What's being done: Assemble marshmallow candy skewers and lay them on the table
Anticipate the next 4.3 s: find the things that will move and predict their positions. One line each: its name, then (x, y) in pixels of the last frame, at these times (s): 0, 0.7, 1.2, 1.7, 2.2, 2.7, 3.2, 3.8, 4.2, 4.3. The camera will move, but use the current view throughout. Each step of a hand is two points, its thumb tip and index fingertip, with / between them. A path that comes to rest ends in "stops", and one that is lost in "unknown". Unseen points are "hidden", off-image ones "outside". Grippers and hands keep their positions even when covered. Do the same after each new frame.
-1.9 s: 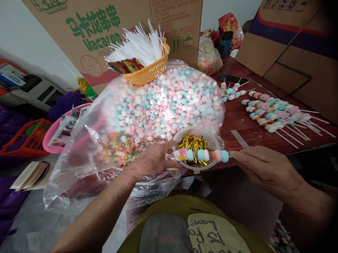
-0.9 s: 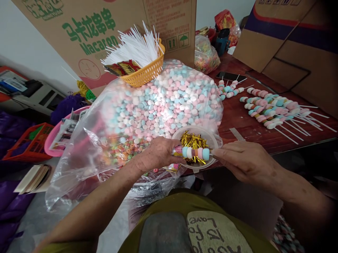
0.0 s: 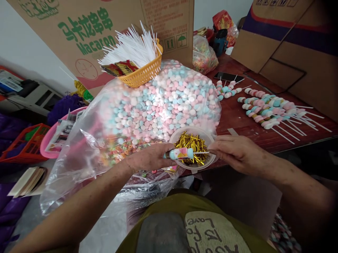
pastel marshmallow skewer: (173, 154) (170, 160) (168, 170) (163, 169) (157, 166) (158, 162) (158, 159) (168, 170) stops
clear printed candy sleeve: (175, 154) (172, 159) (169, 170) (163, 169) (158, 165) (158, 161) (158, 158) (167, 173) (166, 178) (167, 178)
gold twist tie: hidden hidden hidden hidden hidden hidden hidden (181, 148) (167, 157) (166, 157)
left hand: (180, 164)/(182, 159) (175, 170)/(183, 157) (171, 166)/(170, 178) (160, 159)/(165, 160) (164, 167)/(162, 177) (172, 178)/(174, 176) (168, 158)/(170, 162) (176, 156)/(177, 161) stops
right hand: (211, 152)/(207, 155) (188, 154)/(186, 159) (175, 160)/(179, 167) (163, 162)/(168, 170) (171, 159)/(165, 158) (180, 177)/(182, 189) unknown

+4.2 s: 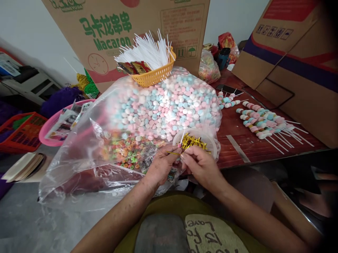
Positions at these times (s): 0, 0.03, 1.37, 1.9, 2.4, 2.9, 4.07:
pastel marshmallow skewer: (176, 164) (176, 163) (177, 172) (175, 161) (128, 158) (142, 157) hidden
clear printed candy sleeve: (173, 171) (173, 171) (177, 177) (175, 163) (127, 156) (142, 157) hidden
gold twist tie: (175, 153) (174, 152) (177, 159) (155, 169) (133, 180) hidden hidden
left hand: (184, 149)/(183, 155) (183, 149)/(183, 156) (181, 158)/(181, 157) (171, 151)/(164, 147) (88, 153)/(125, 155) (152, 151)/(161, 155) (161, 144)/(160, 148)
right hand: (186, 154)/(188, 162) (183, 154)/(186, 162) (179, 162)/(172, 160) (175, 152)/(179, 159) (138, 163)/(144, 171) (145, 155)/(149, 162) (215, 155)/(212, 149)

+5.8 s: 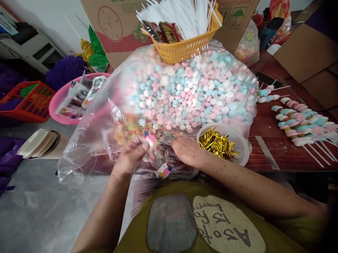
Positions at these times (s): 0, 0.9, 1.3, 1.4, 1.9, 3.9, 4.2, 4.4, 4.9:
clear plastic bowl of gold twist ties: (222, 145) (221, 146) (214, 150) (208, 149) (224, 152) stops
pastel marshmallow skewer: hidden hidden hidden hidden hidden (237, 153) (226, 154) (229, 156) (233, 162)
clear printed candy sleeve: (149, 142) (174, 148) (176, 147) (173, 148) (206, 152) (213, 153) (207, 152) (211, 155) (215, 161)
left hand: (152, 143)/(150, 145) (175, 146)/(172, 148) (179, 140)/(179, 143) (177, 139)/(175, 142) (208, 158)/(202, 155) (216, 170)/(219, 150) (216, 165)/(205, 155) (209, 145)/(202, 146) (233, 194)/(220, 169)
right hand: (176, 146)/(173, 147) (237, 142)/(239, 143) (230, 140)/(228, 141) (225, 141)/(225, 144) (213, 153)/(215, 160) (290, 160)/(268, 156) (272, 164)/(264, 167) (276, 171)/(278, 178) (288, 163)/(270, 159)

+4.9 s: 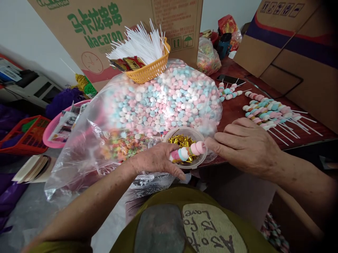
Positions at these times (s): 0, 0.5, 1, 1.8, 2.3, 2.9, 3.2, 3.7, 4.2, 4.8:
pastel marshmallow skewer: (185, 153) (184, 155) (177, 157) (177, 160) (178, 154) (179, 148) (179, 151) (174, 156) (170, 160) (173, 154)
clear printed candy sleeve: (175, 155) (171, 158) (173, 158) (164, 161) (165, 155) (169, 150) (169, 155) (169, 158) (169, 160) (175, 154)
left hand: (187, 179)/(182, 162) (176, 175)/(178, 163) (180, 171)/(181, 149) (167, 184)/(168, 173) (173, 170)/(172, 164) (171, 153)/(167, 139) (178, 168)/(173, 158) (188, 177)/(187, 158) (175, 175)/(176, 163) (167, 162)/(165, 152)
right hand: (215, 145)/(207, 144) (214, 151)/(205, 152) (200, 156)/(191, 156) (205, 157)/(194, 156) (209, 153)/(202, 153) (204, 149)/(203, 155) (206, 150)/(196, 148) (186, 160)/(185, 162) (189, 156)/(187, 162) (202, 158)/(200, 162)

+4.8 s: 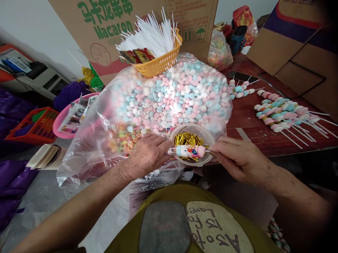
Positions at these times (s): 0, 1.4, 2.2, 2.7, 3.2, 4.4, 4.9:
pastel marshmallow skewer: (182, 150) (186, 161) (186, 159) (184, 151) (174, 145) (164, 159) (174, 165)
clear printed candy sleeve: (184, 150) (186, 161) (186, 159) (184, 150) (174, 146) (163, 164) (173, 171)
left hand: (176, 157)/(173, 147) (198, 185)/(189, 172) (193, 151)/(188, 167) (184, 149)/(185, 156) (182, 149)/(180, 159) (172, 146)/(171, 150) (178, 152)/(178, 159)
right hand: (213, 155)/(211, 159) (212, 165)/(206, 167) (202, 153)/(183, 142) (187, 148)/(188, 156) (190, 147)/(183, 145) (191, 142)/(195, 150) (178, 150)/(168, 134)

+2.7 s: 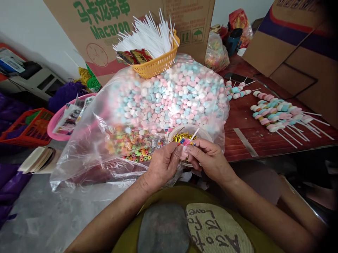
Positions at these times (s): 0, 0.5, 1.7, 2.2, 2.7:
pastel marshmallow skewer: (183, 153) (173, 146) (163, 160) (173, 166) (171, 169)
clear printed candy sleeve: (183, 151) (173, 148) (162, 166) (172, 173) (170, 175)
left hand: (183, 150)/(184, 157) (181, 150)/(179, 160) (171, 147)/(170, 152) (177, 153)/(177, 161) (178, 161)/(181, 155)
right hand: (186, 149)/(187, 158) (189, 148)/(182, 147) (190, 143)/(193, 151) (177, 152)/(167, 136) (179, 162)/(171, 167)

